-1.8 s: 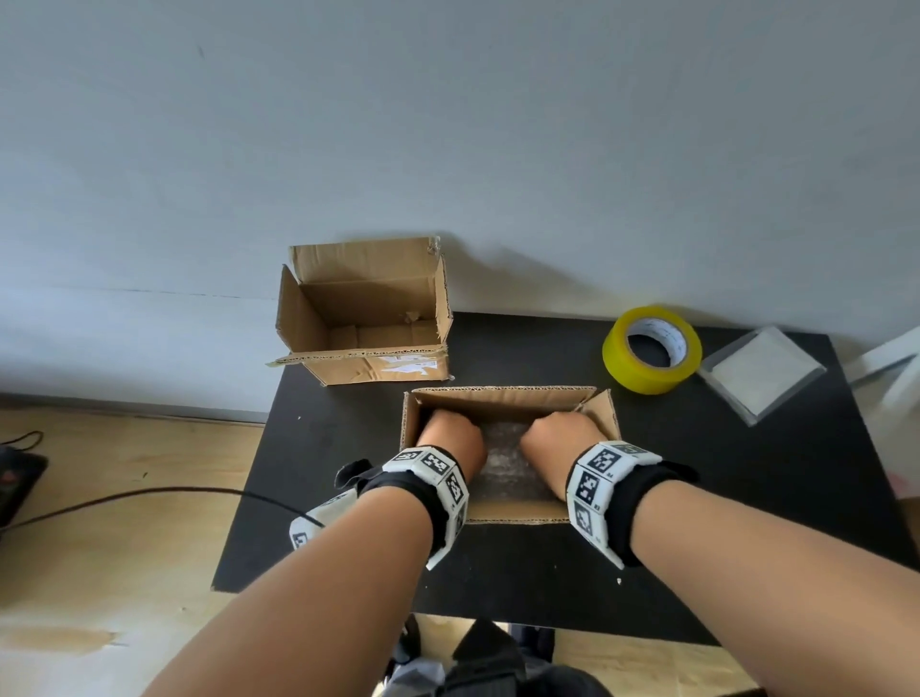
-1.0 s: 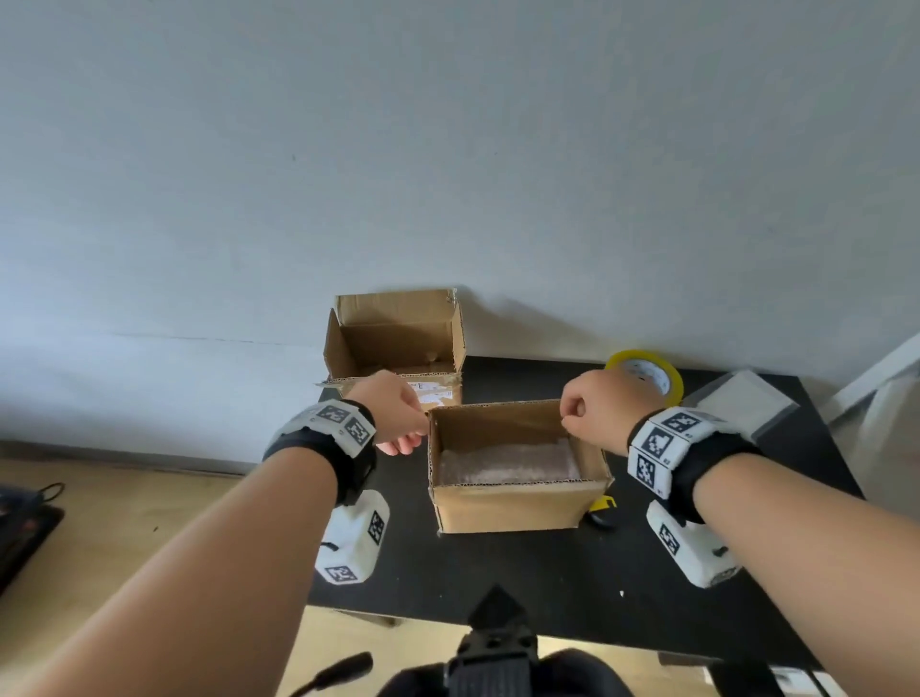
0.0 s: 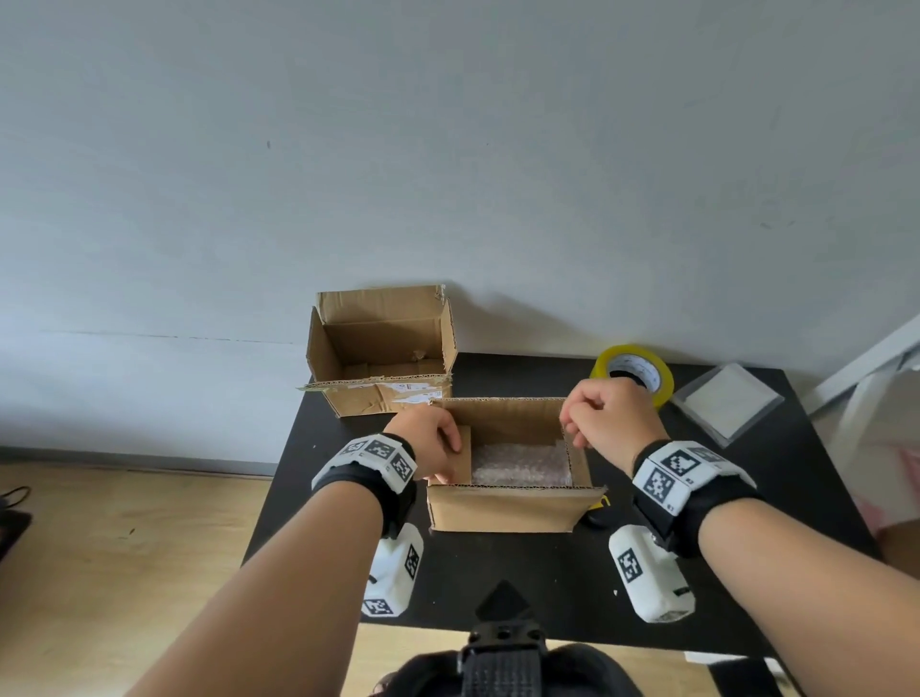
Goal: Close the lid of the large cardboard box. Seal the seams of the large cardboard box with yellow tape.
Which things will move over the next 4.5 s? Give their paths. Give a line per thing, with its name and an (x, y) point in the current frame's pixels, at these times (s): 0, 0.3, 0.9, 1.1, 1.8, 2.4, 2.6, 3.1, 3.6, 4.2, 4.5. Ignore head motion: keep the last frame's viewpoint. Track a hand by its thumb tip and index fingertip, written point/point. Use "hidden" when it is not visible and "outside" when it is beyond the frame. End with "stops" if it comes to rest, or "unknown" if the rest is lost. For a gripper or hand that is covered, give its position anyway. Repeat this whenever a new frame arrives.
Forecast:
yellow tape roll: (632, 377) (632, 377) (632, 377) (632, 377) (632, 377) (632, 377) (627, 378) (625, 412) (604, 355) (519, 345) (464, 375)
left hand: (452, 480)/(460, 452) (447, 474)/(459, 455) (481, 467)/(457, 455) (472, 459)/(440, 457) (482, 457)/(468, 447) (498, 462)/(467, 430) (498, 462)/(469, 427) (497, 459)/(466, 435) (487, 452)/(483, 445) (483, 308)/(500, 331) (468, 335)/(452, 348)
right hand: (582, 405)/(564, 425) (585, 442)/(551, 448) (548, 439)/(546, 453) (541, 462)/(553, 458) (552, 454)/(553, 438) (580, 389)/(589, 403) (613, 388)/(616, 384) (588, 418)/(608, 424) (608, 354)/(619, 358) (529, 406)/(536, 390) (518, 351)/(531, 334)

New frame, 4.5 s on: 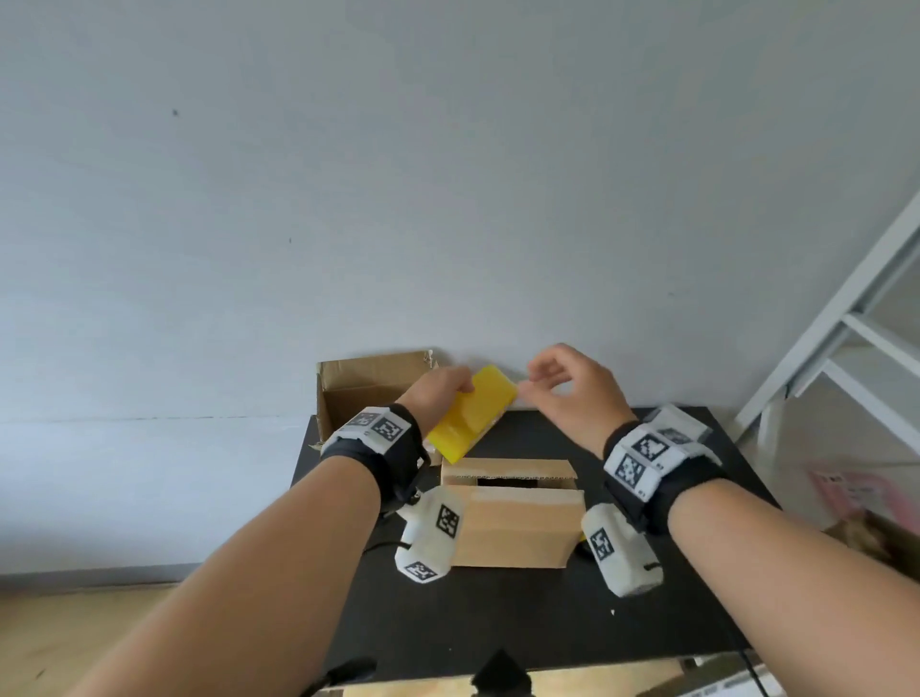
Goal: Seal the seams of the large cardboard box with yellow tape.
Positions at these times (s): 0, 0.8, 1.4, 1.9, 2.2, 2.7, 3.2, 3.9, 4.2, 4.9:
yellow tape roll: (471, 414) (472, 457) (478, 436) (496, 422) (498, 415) (506, 421) (511, 422) (506, 419) (523, 416) (531, 439)
left hand: (474, 380)/(466, 389) (457, 406)/(449, 407) (467, 396)/(455, 397) (475, 387)/(472, 390) (480, 372)/(482, 388) (477, 384)/(476, 388) (487, 376)/(506, 388) (474, 383)/(468, 392) (483, 369)/(495, 368) (483, 388)/(483, 392)
right hand: (518, 386)/(525, 374) (511, 461)/(490, 425) (505, 409)/(507, 404) (516, 412)/(513, 417) (519, 400)/(517, 404) (527, 410)/(528, 418) (533, 407)/(534, 419) (526, 405)/(528, 414) (546, 405)/(549, 421) (553, 420)/(563, 438)

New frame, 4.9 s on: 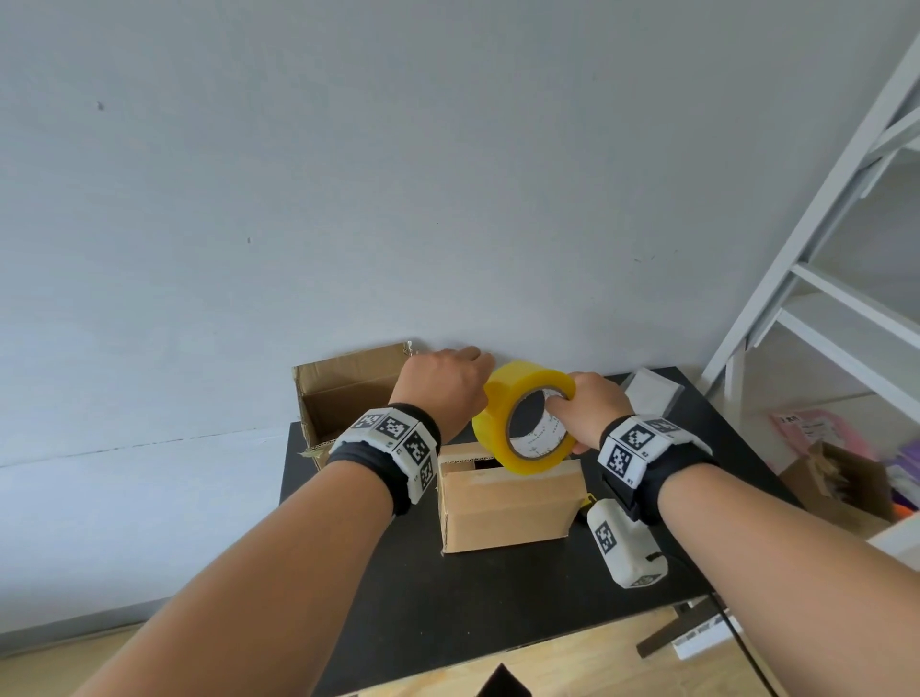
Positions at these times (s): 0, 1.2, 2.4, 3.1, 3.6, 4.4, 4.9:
yellow tape roll: (525, 417) (515, 427) (514, 414) (475, 395) (519, 378) (505, 435) (483, 441)
left hand: (474, 372)/(474, 376) (475, 387)/(474, 370) (479, 351)/(482, 357) (478, 331)/(478, 338) (461, 382)/(464, 386) (440, 450)/(445, 458) (414, 480)/(417, 480)
right hand: (544, 395)/(555, 411) (531, 413)/(533, 426) (525, 420)/(532, 436) (533, 393)/(533, 401) (544, 392)/(553, 371) (525, 439)/(530, 411) (503, 434)/(507, 406)

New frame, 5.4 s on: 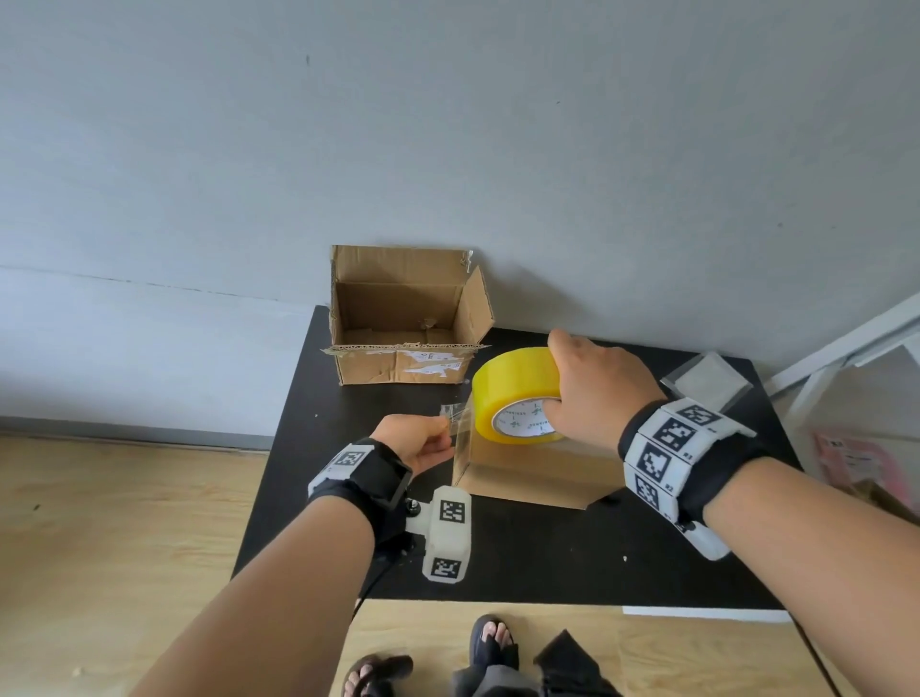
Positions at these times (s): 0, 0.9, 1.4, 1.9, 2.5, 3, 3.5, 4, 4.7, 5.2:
large cardboard box: (535, 461) (535, 461) (533, 462) (540, 463) (530, 460) (531, 455) (527, 445) stops
yellow tape roll: (520, 395) (519, 396) (518, 395) (524, 396) (514, 389) (546, 395) (636, 409) (680, 405) (672, 425) (661, 434)
left hand: (448, 428)/(450, 427) (456, 416)/(471, 408) (471, 457)/(477, 397) (506, 463)/(499, 402) (499, 479)/(483, 406) (498, 483)/(477, 382) (493, 480)/(483, 385) stops
right hand: (543, 392)/(555, 357) (535, 393)/(549, 353) (535, 398)/(543, 353) (541, 427)/(539, 381) (539, 412)/(533, 376) (567, 400)/(551, 366) (629, 410)/(636, 383) (675, 403)/(667, 378) (659, 428)/(655, 399) (647, 437)/(646, 408)

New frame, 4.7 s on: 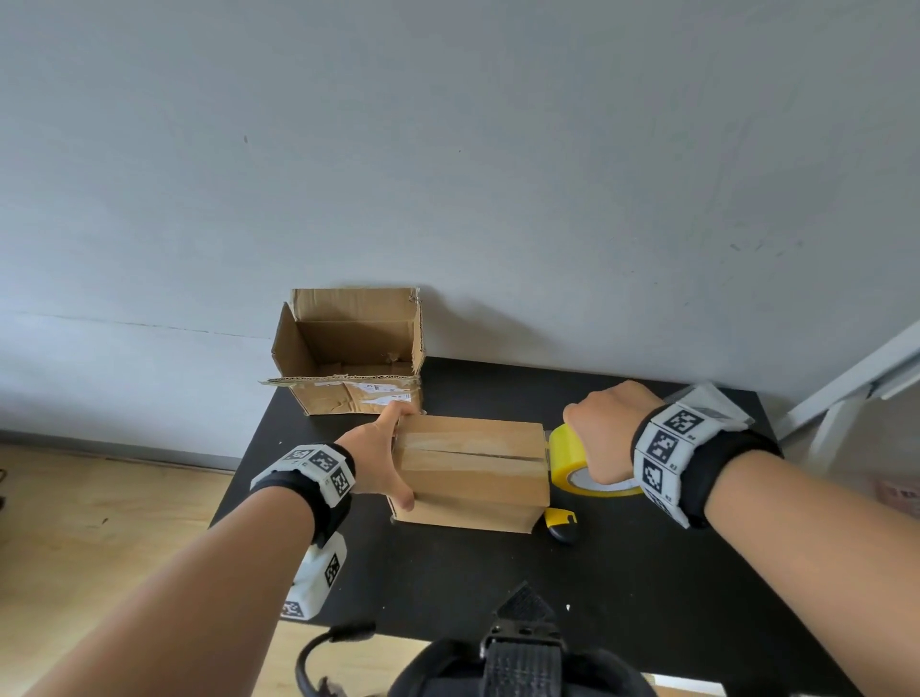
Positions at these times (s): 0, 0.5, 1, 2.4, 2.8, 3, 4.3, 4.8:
large cardboard box: (470, 471) (472, 470) (475, 469) (464, 430) (449, 440) (447, 447) (437, 469) (440, 467)
yellow tape roll: (595, 460) (590, 469) (587, 470) (460, 340) (483, 359) (481, 364) (474, 394) (476, 390)
yellow and black utility knife: (561, 517) (561, 517) (561, 517) (561, 517) (561, 517) (561, 517) (561, 517) (535, 475)
left hand: (415, 507)/(417, 415) (415, 508)/(418, 415) (419, 508)/(422, 412) (465, 441)/(430, 355) (450, 469)/(416, 378) (452, 477)/(413, 385) (448, 473)/(471, 411) (439, 455)/(457, 382)
right hand: (579, 462)/(581, 431) (573, 472)/(578, 441) (564, 478)/(572, 442) (475, 327)/(492, 344) (502, 349)/(506, 355) (500, 349)/(507, 354) (568, 415)/(547, 399) (537, 503)/(552, 467)

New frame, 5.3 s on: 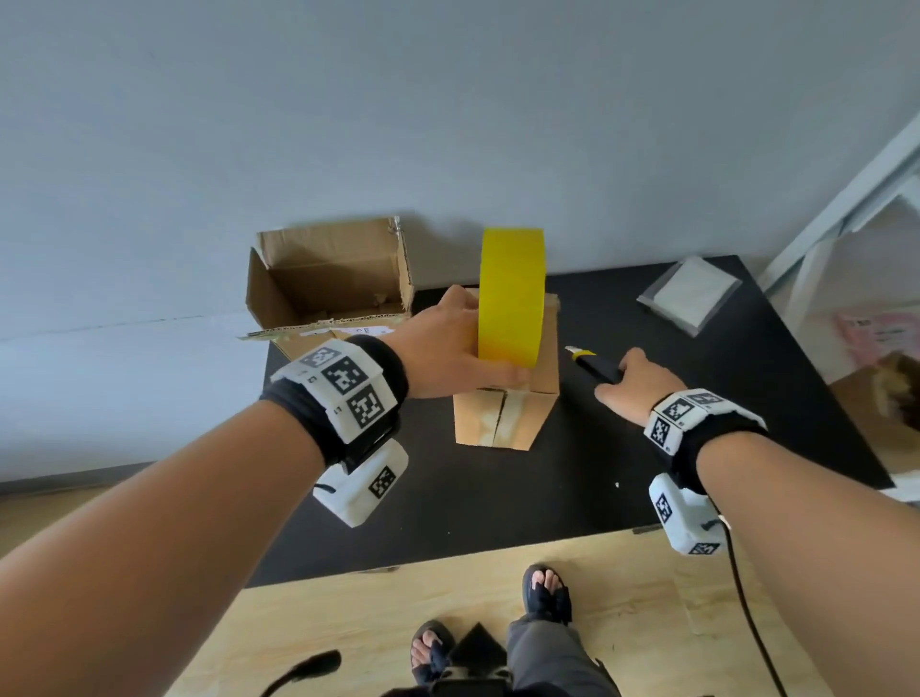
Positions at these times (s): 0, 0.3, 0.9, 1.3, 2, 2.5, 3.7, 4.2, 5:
large cardboard box: (506, 384) (517, 371) (521, 347) (523, 345) (526, 353) (525, 353) (527, 355) (528, 350) (538, 335)
yellow tape roll: (512, 296) (520, 249) (511, 216) (511, 211) (511, 215) (516, 215) (517, 217) (501, 218) (497, 208)
yellow and black utility knife: (598, 368) (662, 339) (663, 259) (644, 230) (585, 272) (578, 272) (611, 269) (622, 286) (616, 351)
left hand: (528, 373)/(525, 332) (540, 306)/(524, 294) (507, 256)/(509, 243) (506, 253)/(505, 245) (510, 257)/(508, 247) (510, 258)/(512, 249) (507, 262)/(506, 251) (501, 263)/(504, 247) (506, 250)/(503, 236)
right hand: (608, 391)/(622, 372) (666, 352)/(653, 325) (659, 279)/(645, 244) (678, 249)/(641, 225) (628, 298)/(588, 267) (615, 297)/(578, 266) (649, 286)/(619, 267) (628, 303)/(623, 278) (608, 346)/(584, 308)

